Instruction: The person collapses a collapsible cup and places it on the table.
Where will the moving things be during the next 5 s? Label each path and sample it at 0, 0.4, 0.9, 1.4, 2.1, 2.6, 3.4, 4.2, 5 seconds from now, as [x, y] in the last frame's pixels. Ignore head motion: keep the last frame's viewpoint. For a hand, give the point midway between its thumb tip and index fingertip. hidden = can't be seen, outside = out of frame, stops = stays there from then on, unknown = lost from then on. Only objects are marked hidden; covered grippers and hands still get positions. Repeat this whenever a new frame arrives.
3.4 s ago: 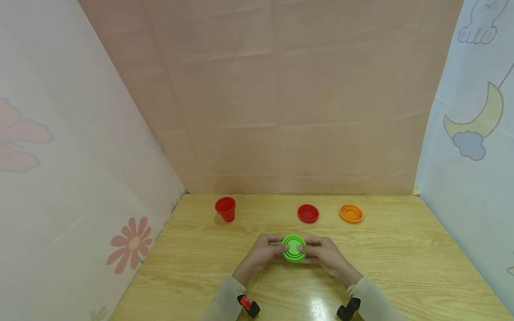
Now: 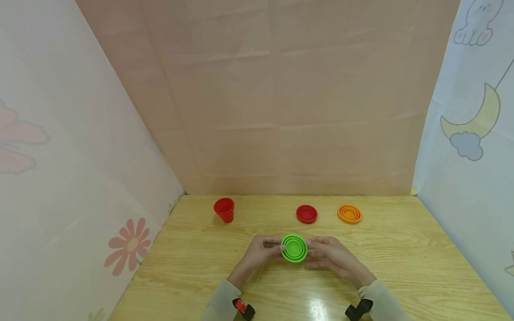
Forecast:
green collapsible cup: [294, 248] [293, 252] [294, 253] [294, 253] [288, 244] [279, 230] [268, 217] [265, 214] [265, 214]
left hand: [291, 249] [290, 252] [291, 254] [289, 252] [283, 243] [274, 231] [263, 216] [260, 214] [255, 219]
right hand: [308, 247] [308, 254] [308, 254] [309, 254] [301, 246] [292, 231] [279, 218] stops

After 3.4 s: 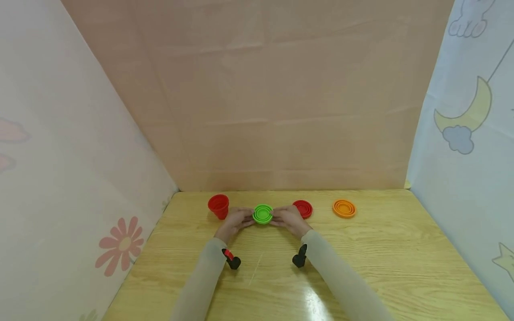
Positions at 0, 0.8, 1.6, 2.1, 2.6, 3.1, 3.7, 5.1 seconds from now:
red collapsible cup: [219, 206] [219, 206] [219, 206] [219, 206] [219, 206] [219, 206] [219, 206] [242, 207]
left hand: [258, 213] [255, 211] [250, 216] [252, 222] [219, 224] [211, 210] [218, 208] [241, 209]
right hand: [274, 214] [272, 211] [271, 213] [265, 204] [244, 202] [232, 205] [226, 207] [249, 207]

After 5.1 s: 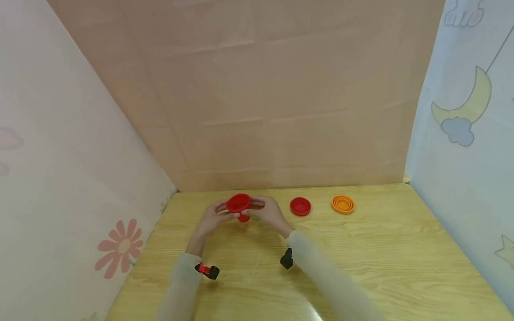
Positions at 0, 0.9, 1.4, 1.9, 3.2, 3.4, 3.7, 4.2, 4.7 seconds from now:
red collapsible cup: [240, 207] [280, 221] [286, 225] [284, 232] [286, 236] [286, 237] [284, 237] stops
left hand: [239, 209] [279, 224] [287, 227] [285, 230] [284, 232] [281, 230] [282, 230] [283, 232] [281, 234]
right hand: [247, 207] [292, 222] [299, 227] [297, 230] [296, 233] stops

